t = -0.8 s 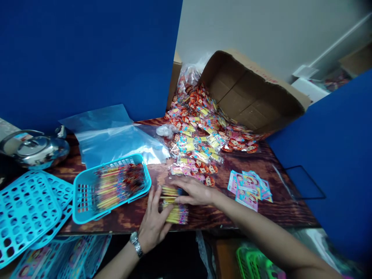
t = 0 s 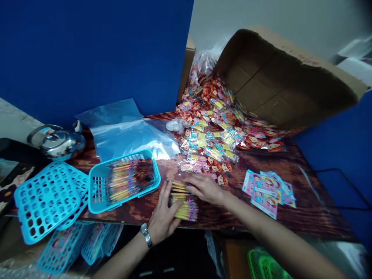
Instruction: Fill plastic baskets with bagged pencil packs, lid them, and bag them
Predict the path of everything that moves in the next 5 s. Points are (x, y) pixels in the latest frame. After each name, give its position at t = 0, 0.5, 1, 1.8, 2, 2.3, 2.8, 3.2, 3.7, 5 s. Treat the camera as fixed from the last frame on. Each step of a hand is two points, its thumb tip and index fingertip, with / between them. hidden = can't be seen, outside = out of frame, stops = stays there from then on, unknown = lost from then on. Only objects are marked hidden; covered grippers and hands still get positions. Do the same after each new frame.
handful of yellow bagged pencil packs: hidden hidden hidden hidden hidden (197, 146) (193, 156) (198, 135) (184, 155) (190, 174)
left hand: (176, 212)/(183, 202) (174, 212)/(183, 201) (174, 213)/(183, 201) (181, 212)/(190, 188) (183, 213)/(189, 183) (182, 214)/(189, 188) (181, 215)/(188, 190) (178, 215)/(187, 190) (183, 218)/(188, 190) (177, 214)/(187, 192)
right hand: (186, 188)/(182, 183) (187, 186)/(182, 184) (187, 185)/(182, 182) (185, 197)/(182, 188) (188, 190)/(185, 183) (191, 148)/(191, 144) (191, 161)/(192, 150) (196, 140)/(198, 137) (188, 154)/(188, 153) (190, 172)/(182, 170)

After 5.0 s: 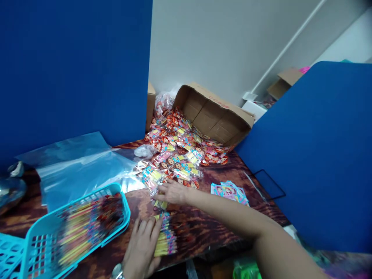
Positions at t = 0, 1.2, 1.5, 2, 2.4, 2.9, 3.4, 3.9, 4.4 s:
stack of yellow bagged pencil packs: (164, 236) (164, 237) (164, 237) (163, 240) (161, 236) (161, 233) (160, 229) stops
handful of yellow bagged pencil packs: (163, 201) (155, 178) (154, 179) (150, 208) (157, 212) (157, 211) (158, 209) (157, 205) hidden
left hand: (152, 255)/(161, 222) (161, 260)/(162, 220) (160, 261)/(162, 221) (152, 259)/(160, 221) (153, 255)/(160, 226) (155, 253)/(161, 225) (158, 251)/(160, 226) stops
right hand: (162, 199)/(154, 198) (155, 175)/(155, 177) (151, 178)/(153, 179) (154, 214)/(141, 194) (161, 214)/(157, 207) (156, 222)/(151, 204) (168, 211)/(164, 203) (164, 198)/(159, 200) (165, 204)/(164, 206)

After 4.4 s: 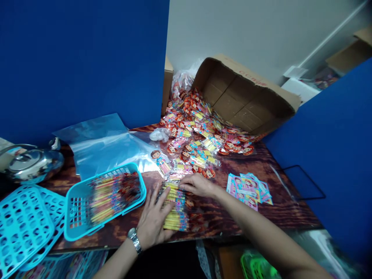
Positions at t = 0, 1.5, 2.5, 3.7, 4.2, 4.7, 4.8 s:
blue plastic basket: (105, 201) (105, 201) (104, 201) (134, 223) (145, 217) (144, 214) (145, 212)
stack of yellow bagged pencil packs: (175, 207) (173, 208) (172, 204) (193, 203) (146, 211) (138, 205) (137, 204)
left hand: (172, 227)/(174, 205) (171, 223)/(165, 188) (90, 200)/(97, 188) (102, 257)/(124, 244) (145, 250)/(147, 238) (139, 253)/(145, 242) (138, 251)/(145, 240)
right hand: (180, 187)/(178, 189) (176, 228)/(165, 190) (178, 224)/(163, 188) (194, 217)/(188, 175) (151, 235)/(142, 176) (141, 224)/(138, 178) (142, 222)/(136, 180)

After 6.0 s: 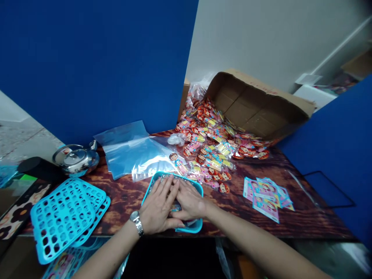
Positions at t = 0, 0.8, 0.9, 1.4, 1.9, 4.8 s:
left hand: (182, 227)/(179, 183) (180, 216)/(180, 184) (179, 218)/(177, 185) (174, 217)/(173, 187) (174, 218)/(172, 187) (172, 216)/(171, 187)
right hand: (170, 216)/(165, 182) (171, 202)/(171, 182) (168, 207)/(167, 185) (211, 165)/(214, 154) (205, 174)/(204, 165) (241, 158)/(240, 144)

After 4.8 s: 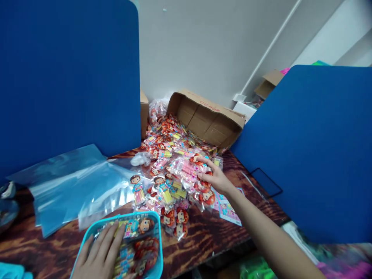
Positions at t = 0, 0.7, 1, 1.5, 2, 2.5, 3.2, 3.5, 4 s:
blue plastic basket: (119, 251) (119, 251) (119, 251) (119, 251) (114, 247) (112, 258) outside (106, 275) (105, 264)
stack of yellow bagged pencil packs: (126, 244) (126, 244) (126, 244) (126, 244) (118, 244) (119, 246) (120, 270) (122, 263) (124, 252)
bunch of pink bagged pencil packs: (192, 177) (178, 203) (178, 203) (178, 203) hidden hidden hidden hidden hidden
left hand: (131, 268)/(126, 228) (130, 270)/(126, 228) (131, 271)/(125, 227) (131, 271)/(125, 227) (127, 259)/(111, 227) (127, 268)/(113, 242) outside/(130, 239) outside/(130, 241) (127, 277)/(124, 232)
right hand: (199, 174)/(198, 159) (192, 183)/(187, 172) (195, 191)/(189, 177) (187, 204)/(182, 190) (153, 230)/(149, 203) (104, 207)/(105, 205) (135, 223)/(131, 209) (141, 230)/(134, 219) (181, 206)/(178, 191)

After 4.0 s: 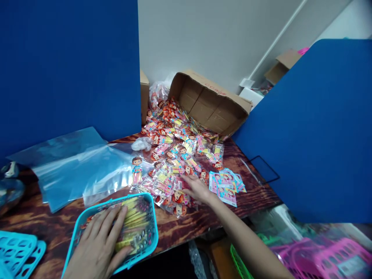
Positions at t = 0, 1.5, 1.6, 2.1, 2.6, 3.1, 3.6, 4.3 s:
handful of pink and yellow pencil packs: hidden hidden hidden (182, 173) (172, 182) (166, 195) (178, 200) (176, 202)
left hand: (131, 246)/(127, 210) (130, 245)/(127, 210) (130, 245)/(127, 211) (131, 246)/(127, 211) (127, 249)/(122, 214) (123, 251)/(118, 215) (115, 249)/(108, 211) (113, 250)/(105, 211)
right hand: (181, 188)/(178, 175) (178, 195)/(179, 190) (178, 193)/(177, 187) (178, 180)/(178, 174) (168, 187)/(174, 184) (163, 199)/(160, 184) (185, 214)/(181, 207) (176, 210)/(174, 199)

